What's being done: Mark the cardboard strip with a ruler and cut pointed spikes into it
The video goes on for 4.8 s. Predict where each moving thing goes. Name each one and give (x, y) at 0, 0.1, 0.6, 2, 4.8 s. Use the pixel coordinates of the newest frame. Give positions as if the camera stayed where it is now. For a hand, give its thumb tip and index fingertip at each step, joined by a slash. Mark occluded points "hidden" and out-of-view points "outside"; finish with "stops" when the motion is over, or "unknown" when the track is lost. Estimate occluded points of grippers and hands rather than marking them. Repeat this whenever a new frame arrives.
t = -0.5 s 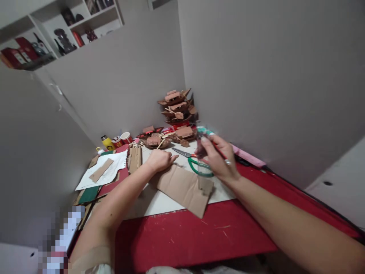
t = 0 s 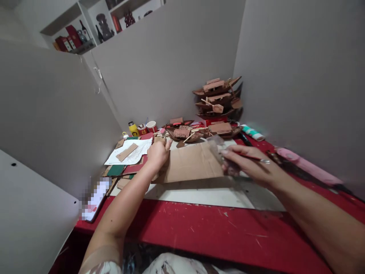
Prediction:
brown cardboard strip with pointed spikes: (190, 163) (185, 169) (194, 188) (209, 192) (209, 192)
clear plastic ruler: (231, 169) (222, 172) (227, 177) (208, 201) (194, 212)
red and black pencil: (248, 158) (232, 165) (222, 164) (217, 169) hidden
left hand: (171, 150)/(166, 146) (169, 153)/(165, 149) (187, 170)/(184, 166) (213, 197)/(203, 176) unknown
right hand: (220, 150)/(226, 161) (210, 159)/(217, 169) (206, 163)/(214, 168) (208, 171)/(208, 154) unknown

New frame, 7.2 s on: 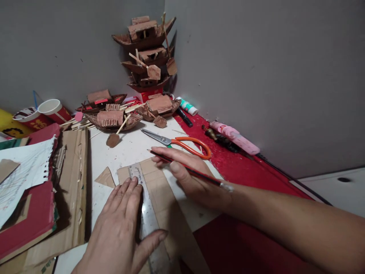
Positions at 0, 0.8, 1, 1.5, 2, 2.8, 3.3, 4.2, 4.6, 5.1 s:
clear plastic ruler: (146, 215) (150, 215) (151, 216) (136, 222) (132, 217) (110, 157) (112, 160) (128, 167) (125, 168) (120, 170)
red and black pencil: (189, 169) (185, 162) (185, 161) (185, 163) (185, 162) (187, 194) (192, 182) (163, 191) (165, 195) (169, 192)
left hand: (159, 228)/(142, 186) (157, 227)/(146, 205) (154, 224)/(148, 210) (130, 222)/(149, 208) (120, 211)/(134, 210) (145, 153)/(130, 160) (138, 172)/(135, 184) (137, 181)/(129, 178) (135, 180)/(126, 178) (135, 177)/(125, 178)
right hand: (167, 165)/(151, 150) (154, 174)/(157, 177) (154, 170)/(155, 172) (157, 168)/(153, 170) (159, 166)/(155, 169) (152, 200)/(149, 181) (158, 172)/(155, 173) (148, 188)/(142, 180) (152, 195)/(144, 183) (155, 192)/(147, 181)

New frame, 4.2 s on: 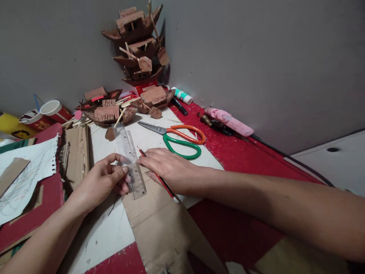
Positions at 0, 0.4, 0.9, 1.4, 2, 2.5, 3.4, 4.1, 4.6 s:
red and black pencil: (159, 176) (161, 178) (164, 176) (164, 176) (166, 178) (189, 163) (176, 168) (179, 166) (177, 158)
right hand: (145, 173)/(140, 168) (150, 179)/(142, 170) (152, 176)/(145, 168) (152, 177)/(146, 167) (152, 178)/(145, 167) (158, 162)/(146, 162) (151, 182)/(155, 189) (151, 181)/(156, 188) (153, 176)/(158, 183)

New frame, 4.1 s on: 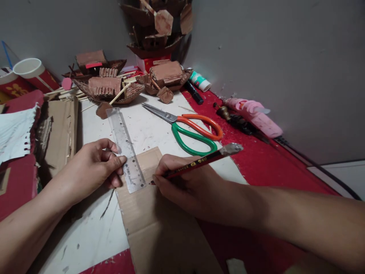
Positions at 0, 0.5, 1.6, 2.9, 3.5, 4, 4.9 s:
clear plastic ruler: (125, 148) (125, 149) (109, 149) (104, 154) (111, 156) (121, 152) (121, 148)
red and black pencil: (195, 164) (196, 154) (186, 148) (201, 147) (214, 153) (206, 158) (200, 151)
left hand: (131, 161)/(120, 153) (130, 157)/(121, 155) (118, 164)/(95, 138) (104, 171)/(104, 160) (114, 167)/(111, 160) (126, 167)/(119, 158) (130, 166)/(118, 150)
right hand: (155, 179)/(160, 188) (158, 173)/(165, 184) (153, 164)/(149, 161) (162, 155)/(153, 158) (167, 144)/(154, 141) (162, 157)/(147, 161) (160, 152)/(150, 160)

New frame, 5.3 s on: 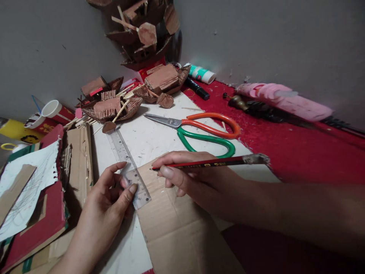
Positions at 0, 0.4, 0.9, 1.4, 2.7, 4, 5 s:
red and black pencil: (208, 164) (207, 164) (213, 165) (209, 166) (213, 167) (191, 185) (195, 188)
left hand: (139, 183)/(129, 166) (138, 182)/(128, 167) (137, 182)/(126, 165) (138, 181)/(124, 162) (138, 182)/(126, 162) stops
right hand: (162, 168)/(153, 176) (160, 168)/(151, 175) (159, 169)/(150, 177) (163, 170)/(153, 177) (162, 172)/(154, 179) (162, 200)/(154, 208) (160, 200)/(159, 211)

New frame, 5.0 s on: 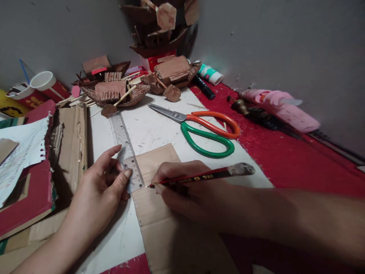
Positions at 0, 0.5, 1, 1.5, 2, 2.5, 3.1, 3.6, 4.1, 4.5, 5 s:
clear plastic ruler: (125, 151) (126, 150) (124, 150) (162, 150) (159, 145) (160, 146) (159, 146) (157, 144) (157, 144) (158, 142) (159, 142)
red and black pencil: (198, 177) (200, 179) (262, 132) (241, 108) (231, 107) (231, 107) (236, 105) (238, 105) (235, 106) (238, 103) (239, 102)
left hand: (136, 170)/(126, 148) (135, 171)/(125, 148) (133, 169)/(122, 145) (179, 169)/(157, 142) (173, 162)/(156, 142) (176, 164)/(156, 143) (175, 162)/(154, 139) (175, 159)/(153, 139) (172, 158)/(154, 139) (174, 158)/(152, 136) (175, 157)/(151, 133)
right hand: (161, 187)/(159, 197) (162, 187)/(154, 196) (184, 154)/(184, 164) (195, 129)/(208, 142) (193, 122)/(200, 133) (190, 125)/(199, 137) (193, 122)/(202, 134) (191, 122)/(203, 131) (189, 122)/(202, 130) (197, 121)/(207, 130) (198, 122)/(202, 129)

